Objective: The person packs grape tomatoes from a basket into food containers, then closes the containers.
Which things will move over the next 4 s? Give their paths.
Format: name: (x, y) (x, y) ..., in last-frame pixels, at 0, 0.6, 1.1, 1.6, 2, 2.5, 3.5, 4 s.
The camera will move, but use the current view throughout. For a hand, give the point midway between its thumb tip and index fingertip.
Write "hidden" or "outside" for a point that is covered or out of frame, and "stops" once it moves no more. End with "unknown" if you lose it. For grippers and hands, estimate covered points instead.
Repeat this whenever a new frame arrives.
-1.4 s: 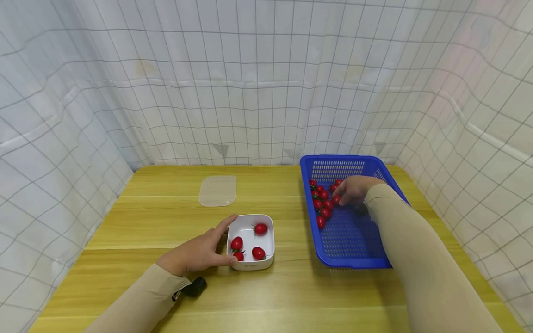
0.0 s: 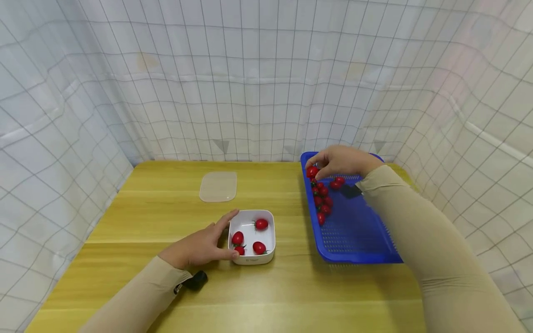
red grape tomato: (312, 172) (265, 201) (255, 209) (253, 234) stops
right hand: (302, 176) (256, 203) (246, 211) (239, 215) (280, 171) (327, 174) (326, 189) (325, 190)

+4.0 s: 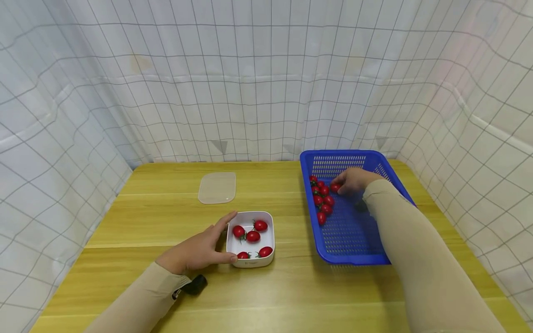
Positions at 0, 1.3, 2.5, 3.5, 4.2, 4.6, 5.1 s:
red grape tomato: (335, 187) (334, 188) (298, 172) (258, 207) (252, 213) (249, 218) (254, 235)
right hand: (326, 189) (326, 189) (288, 175) (248, 211) (242, 216) (238, 218) (278, 169)

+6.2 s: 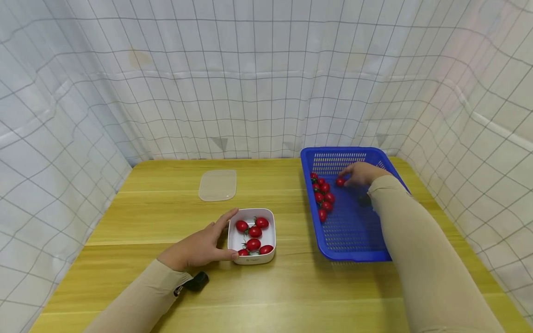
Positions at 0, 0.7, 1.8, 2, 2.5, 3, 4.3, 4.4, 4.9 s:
red grape tomato: (340, 182) (337, 184) (337, 185) (336, 184) (337, 183) (337, 170) (272, 194) (268, 199) (257, 209)
right hand: (333, 181) (328, 186) (328, 187) (328, 187) (327, 185) (327, 173) (262, 200) (258, 203) (247, 211)

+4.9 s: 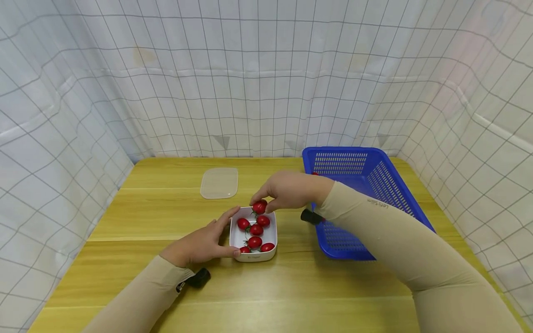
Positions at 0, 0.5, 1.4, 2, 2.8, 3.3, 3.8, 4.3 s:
red grape tomato: (259, 207) (254, 213) (245, 222) stops
right hand: (250, 209) (245, 213) (303, 165) (317, 187) stops

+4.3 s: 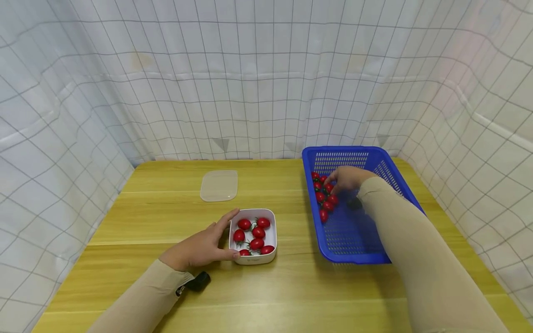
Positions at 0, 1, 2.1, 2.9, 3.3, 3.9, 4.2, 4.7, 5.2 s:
red grape tomato: (329, 188) (330, 173) (267, 202) (255, 211) (252, 220) (248, 235) stops
right hand: (319, 191) (319, 177) (257, 207) (245, 214) (243, 205) (308, 166) (313, 177) (314, 184) (315, 186)

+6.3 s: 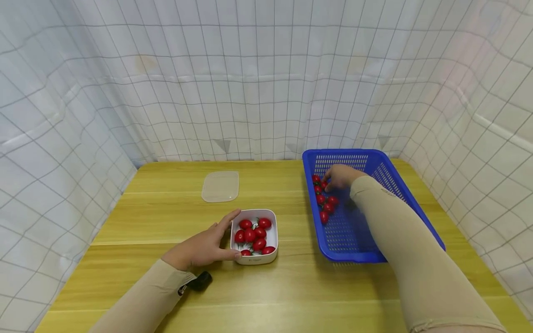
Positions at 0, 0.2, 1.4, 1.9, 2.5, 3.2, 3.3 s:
red grape tomato: (324, 184) (325, 184) (314, 166) (293, 175) (271, 196) (261, 206) (259, 208)
right hand: (315, 187) (316, 187) (303, 170) (281, 180) (262, 202) (252, 211) (251, 213)

